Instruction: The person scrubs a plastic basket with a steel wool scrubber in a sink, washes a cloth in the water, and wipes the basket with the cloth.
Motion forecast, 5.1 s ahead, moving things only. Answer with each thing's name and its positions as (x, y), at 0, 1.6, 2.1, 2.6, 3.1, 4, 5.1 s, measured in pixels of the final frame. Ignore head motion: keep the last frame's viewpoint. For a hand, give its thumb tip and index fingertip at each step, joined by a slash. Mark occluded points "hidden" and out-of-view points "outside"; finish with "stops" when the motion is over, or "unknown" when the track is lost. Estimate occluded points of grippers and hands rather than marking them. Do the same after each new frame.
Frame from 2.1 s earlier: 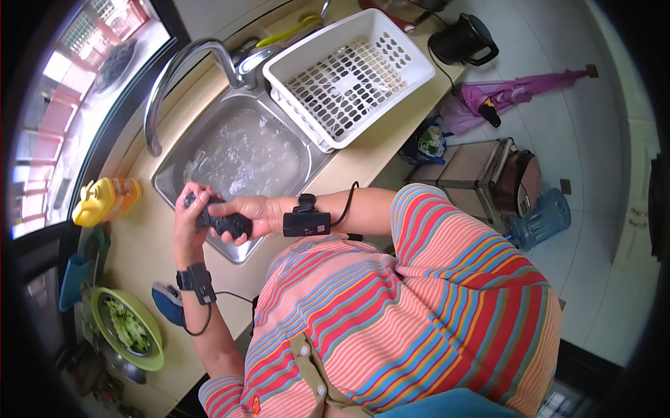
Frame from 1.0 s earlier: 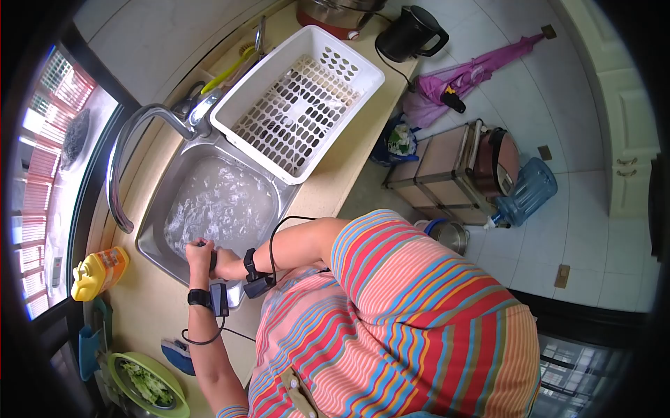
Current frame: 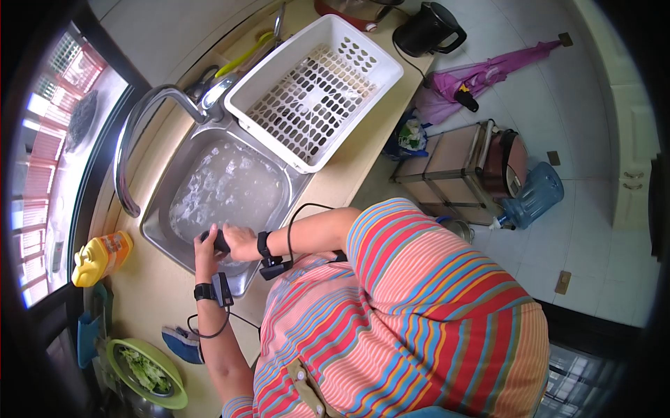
dark gray cloth: (218, 241) (214, 228) (276, 212) (441, 96) (393, 76) (341, 53) (210, 276)
white plastic basket: (313, 96) (313, 96) (313, 96) (313, 96) (314, 95) (249, 224) (196, 298)
left hand: (213, 223)/(207, 228) (185, 277)/(188, 267) (280, 241)/(264, 218) (285, 131)/(252, 139) (285, 144)/(264, 130) (252, 326)/(231, 316) (192, 358)/(184, 349)
right hand: (233, 249)/(229, 232) (246, 205)/(239, 188) (271, 239)/(260, 235) (442, 73)/(415, 70) (391, 66)/(380, 69) (327, 53)/(327, 34) (196, 276)/(176, 278)

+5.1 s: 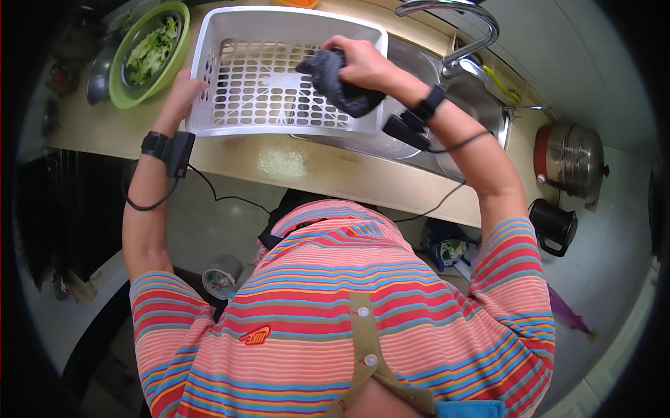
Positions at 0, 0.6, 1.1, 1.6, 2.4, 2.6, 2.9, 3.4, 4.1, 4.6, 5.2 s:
dark gray cloth: (340, 84) (302, 108) (333, 109) (334, 62) (337, 101) (339, 70) (341, 66) (338, 91) (428, 97) (410, 94) hidden
white plastic basket: (285, 76) (270, 73) (272, 73) (274, 74) (273, 63) (269, 62) (267, 63) (281, 69) (289, 77) (296, 78) (422, 142)
left hand: (204, 83)/(210, 73) (203, 76)/(205, 61) (202, 75)/(208, 60) (203, 76)/(207, 62) (197, 76)/(206, 58) (198, 77)/(205, 57) (198, 78)/(208, 58) (199, 78)/(209, 61) (203, 77)/(209, 69) (199, 83)/(212, 70) (300, 106)/(316, 91)
right hand: (340, 68)/(329, 47) (292, 118)/(302, 102) (331, 110)/(329, 105) (329, 64)/(326, 61) (342, 118)/(340, 115) (336, 84)/(334, 80) (335, 66)/(338, 68) (326, 106)/(326, 103) (438, 75)/(426, 78) (388, 87)/(388, 100) (468, 189)/(463, 179)

